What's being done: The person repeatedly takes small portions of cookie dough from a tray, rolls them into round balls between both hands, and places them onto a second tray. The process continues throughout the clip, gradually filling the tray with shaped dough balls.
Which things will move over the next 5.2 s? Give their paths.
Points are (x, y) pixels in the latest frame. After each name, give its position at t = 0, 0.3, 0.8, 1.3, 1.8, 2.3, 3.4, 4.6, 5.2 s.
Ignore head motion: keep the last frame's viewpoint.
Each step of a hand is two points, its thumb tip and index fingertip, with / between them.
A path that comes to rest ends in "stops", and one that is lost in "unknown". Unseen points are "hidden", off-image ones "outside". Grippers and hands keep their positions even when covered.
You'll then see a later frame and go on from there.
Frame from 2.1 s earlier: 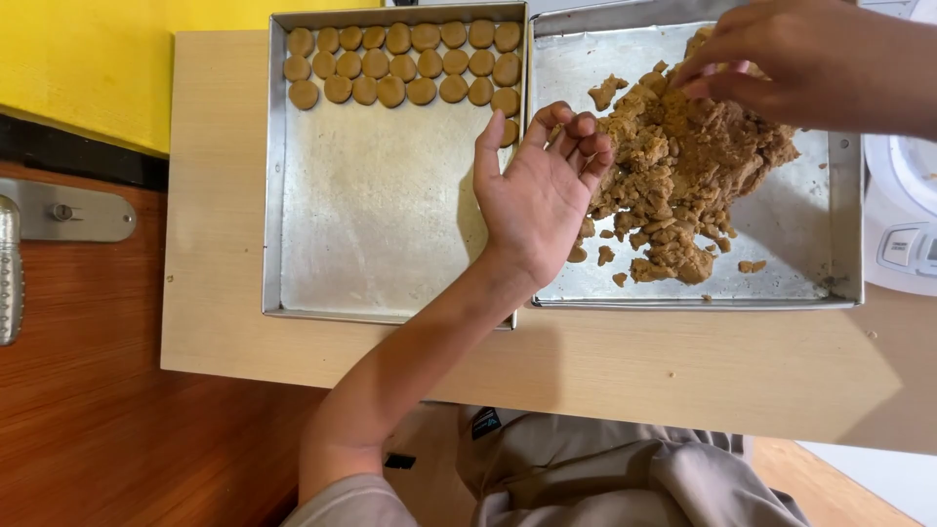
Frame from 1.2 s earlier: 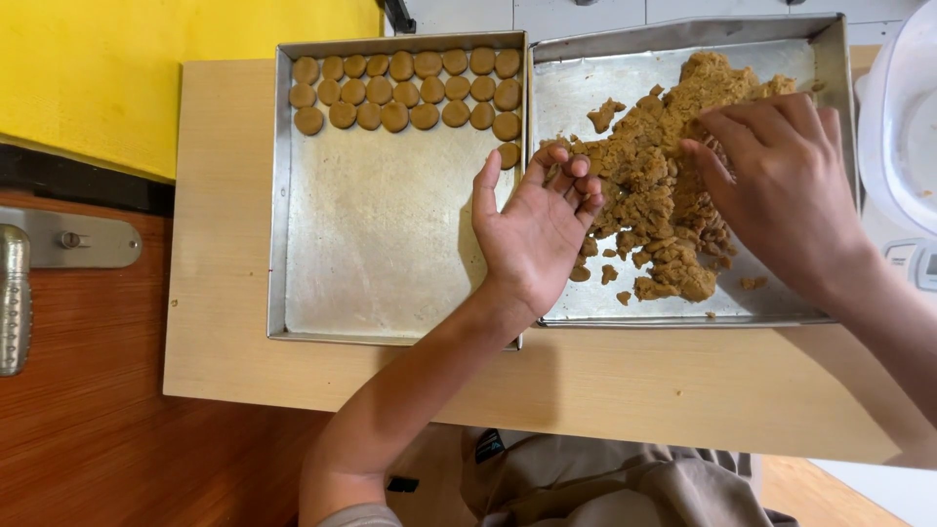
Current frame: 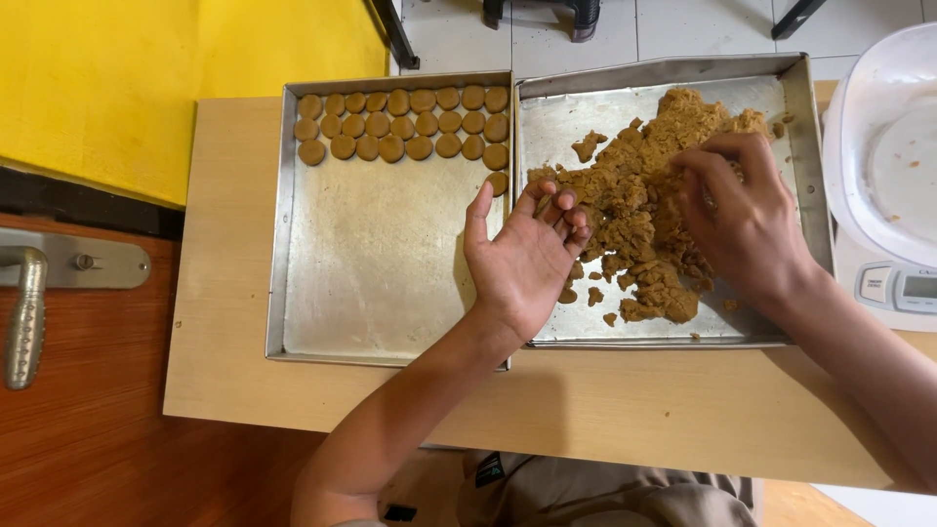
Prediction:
left hand: (488, 184)/(543, 198) (492, 187)/(547, 201) (500, 190)/(555, 205) (498, 190)/(553, 205) (496, 189)/(552, 206) (519, 206)/(551, 205) (519, 206)/(554, 204) (576, 191)/(662, 204) (565, 187)/(640, 203)
right hand: (685, 177)/(683, 156) (700, 169)/(680, 151) (713, 189)/(679, 173) (715, 194)/(683, 179) (692, 182)/(675, 175) (675, 191)/(667, 171) (677, 189)/(669, 175) (606, 288)/(598, 258) (585, 315)/(565, 238)

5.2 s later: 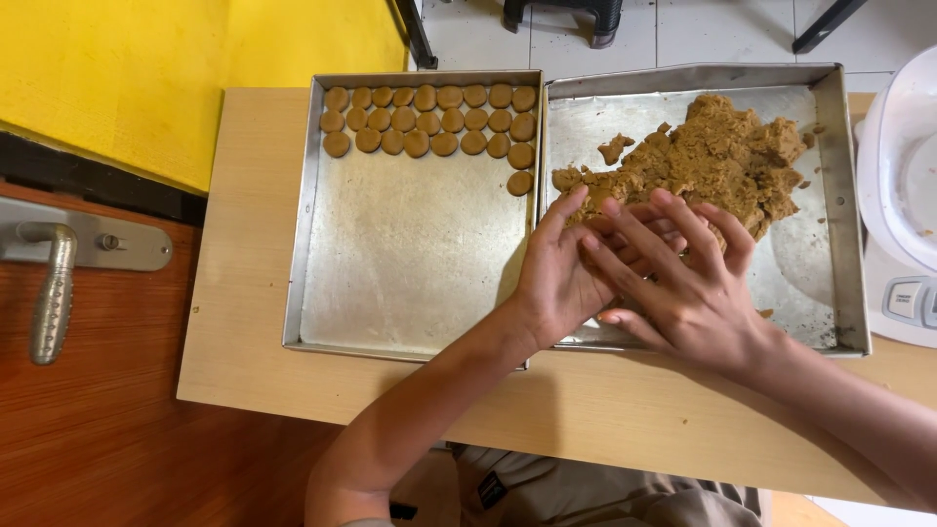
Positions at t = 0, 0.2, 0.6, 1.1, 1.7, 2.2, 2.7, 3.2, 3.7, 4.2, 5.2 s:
small brown cookie dough ball: hidden (588, 253) (574, 243) (584, 202) (584, 219) (600, 231) (593, 227) (590, 225) (591, 228) (600, 229) (607, 235)
left hand: (588, 188)/(664, 208) (571, 188)/(631, 198) (538, 181)/(619, 176) (542, 129)/(641, 119) (547, 150)/(636, 150) (573, 158)/(664, 166) (558, 159)/(648, 164) (545, 163)/(638, 162) (545, 166)/(636, 163) (553, 163)/(647, 164) (562, 161)/(663, 174)
right hand: (604, 318)/(586, 240) (621, 314)/(625, 222) (722, 175)/(710, 143) (691, 216)/(669, 179) (697, 207)/(678, 179) (710, 216)/(700, 208) (684, 197)/(690, 193) (690, 191)/(687, 180) (698, 163)/(676, 163) (646, 208)/(634, 196) (631, 222)/(634, 212)

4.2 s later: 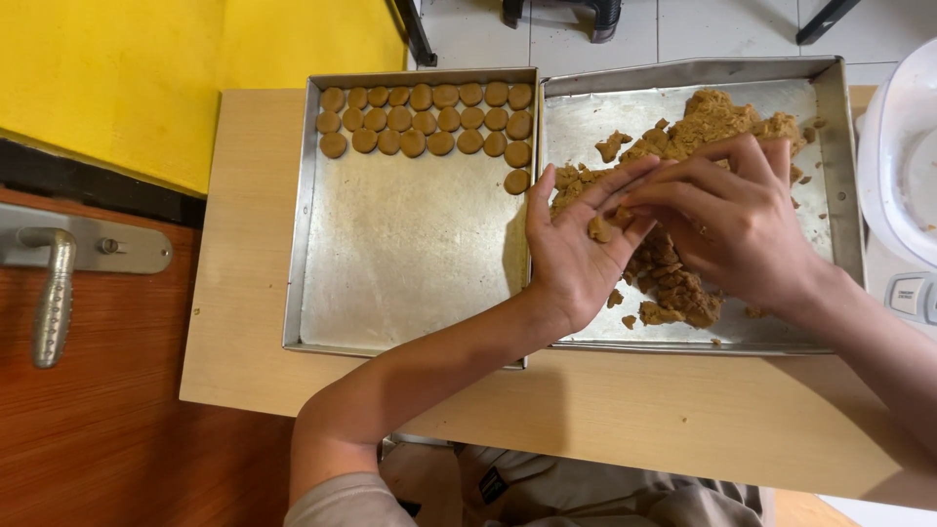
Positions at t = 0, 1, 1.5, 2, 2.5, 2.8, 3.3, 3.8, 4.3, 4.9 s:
small brown cookie dough ball: (600, 230) (608, 235) (611, 239) (604, 237) (603, 239) (593, 235) (598, 235) hidden hidden (641, 227)
left hand: (552, 163)/(647, 163) (561, 161)/(664, 173) (561, 165)/(663, 174) (565, 165)/(668, 176) (565, 166)/(662, 179) (552, 173)/(645, 171) (556, 174)/(637, 171) (575, 166)/(682, 182) (579, 173)/(697, 195) (590, 175)/(677, 202)
right hand: (647, 208)/(634, 196) (632, 222)/(634, 212) (641, 224)/(638, 215) (636, 225)/(619, 226) (634, 228)/(640, 224) (689, 191)/(680, 186) (661, 256)/(626, 195) (630, 302)/(604, 227) (625, 348)/(588, 265) (673, 277)/(637, 203)

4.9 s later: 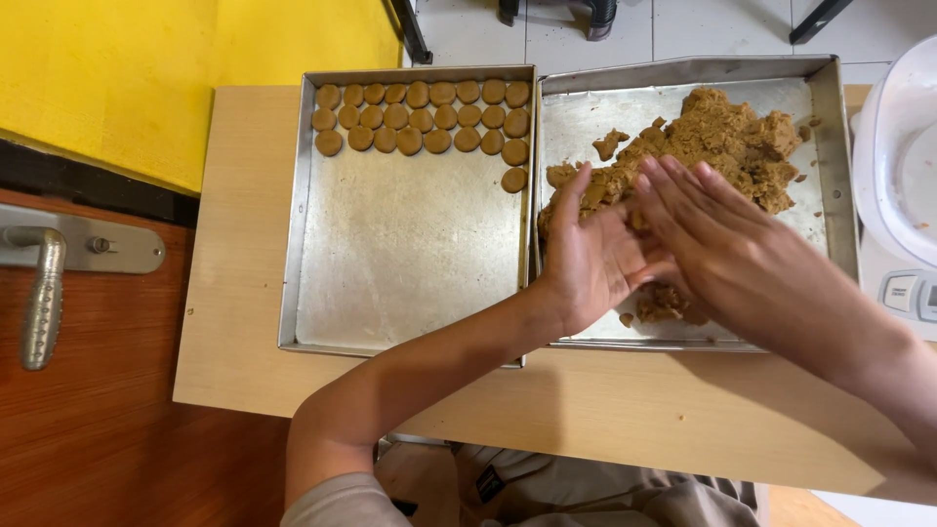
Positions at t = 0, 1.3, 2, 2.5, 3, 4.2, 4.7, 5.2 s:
left hand: (587, 166)/(674, 193) (573, 152)/(685, 154) (589, 162)/(705, 186) (547, 155)/(671, 158) (590, 166)/(677, 194) (574, 158)/(694, 185) (593, 171)/(663, 207) (578, 156)/(692, 180)
right hand: (670, 267)/(634, 193) (627, 349)/(587, 263) (639, 321)/(596, 242) (650, 331)/(625, 257) (667, 300)/(620, 231) (656, 314)/(615, 256) (660, 295)/(629, 224) (625, 353)/(584, 254)

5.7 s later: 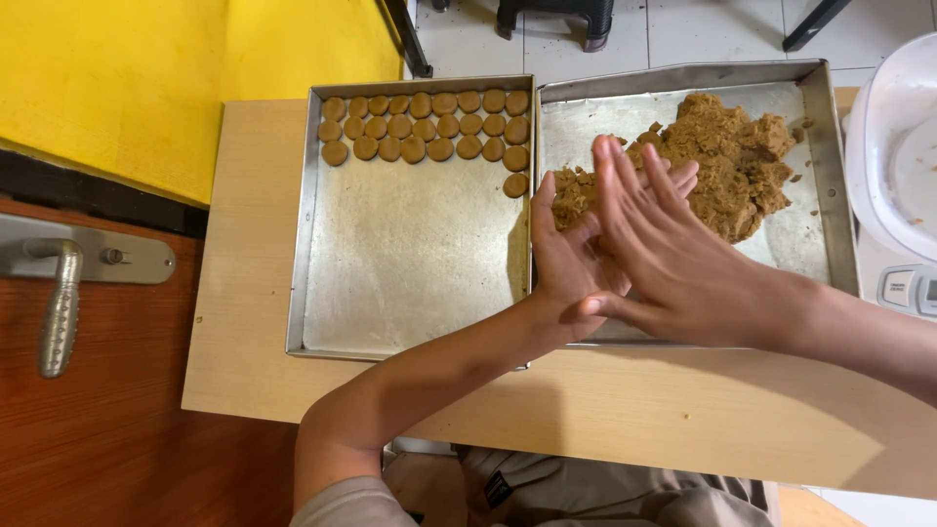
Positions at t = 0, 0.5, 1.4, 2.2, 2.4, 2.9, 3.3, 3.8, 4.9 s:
small brown cookie dough ball: hidden hidden hidden (631, 259) (636, 248) (498, 168) (490, 180) (497, 179) (506, 180)
left hand: (550, 171)/(656, 155) (563, 165)/(673, 155) (563, 171)/(680, 159) (548, 179)/(654, 165) (544, 184)/(654, 164) (643, 204)/(733, 226) (649, 208)/(740, 231) (650, 206)/(740, 227) (671, 227)/(710, 237)
right hand: (576, 315)/(582, 161) (569, 342)/(551, 195) (571, 305)/(553, 179) (642, 272)/(633, 238) (655, 243)/(645, 224) (495, 165)/(500, 161) (498, 176)/(497, 169) (510, 164)/(493, 165) (685, 408)/(701, 390)

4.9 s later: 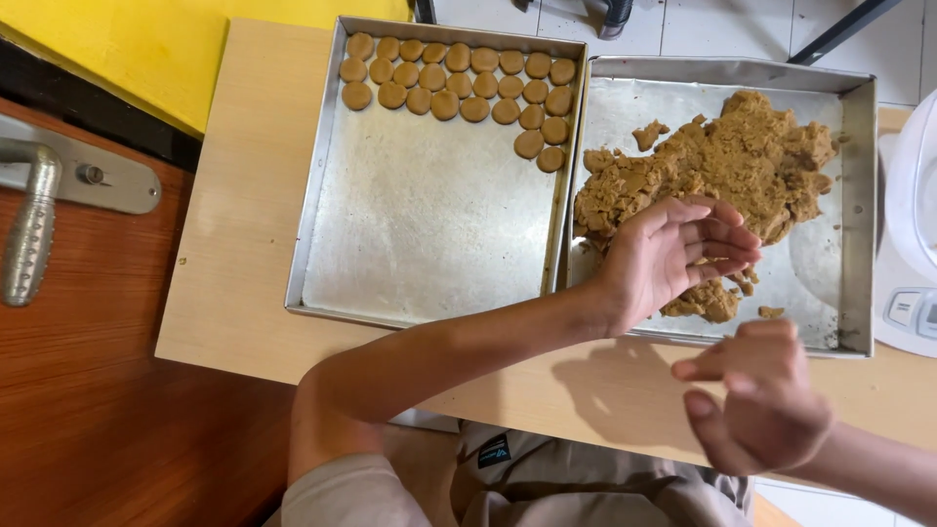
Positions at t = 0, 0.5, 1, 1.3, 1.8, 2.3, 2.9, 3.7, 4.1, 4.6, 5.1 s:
left hand: (705, 214)/(742, 228) (704, 213)/(738, 229) (693, 207)/(731, 222) (690, 206)/(721, 215) (688, 208)/(718, 216) (685, 205)/(715, 213) (681, 207)/(711, 217) (676, 207)/(710, 218) (669, 202)/(706, 220) (666, 200)/(704, 221) (643, 190)/(689, 213)
right hand: (698, 394)/(731, 376) (714, 461)/(718, 445) (751, 443)/(765, 425) (785, 431)/(809, 424) (762, 415)/(769, 405) (686, 470)/(691, 472) (682, 443)/(681, 430) (677, 442)/(667, 428) (669, 437)/(664, 425) (677, 451)/(666, 436) (806, 186)/(810, 150)

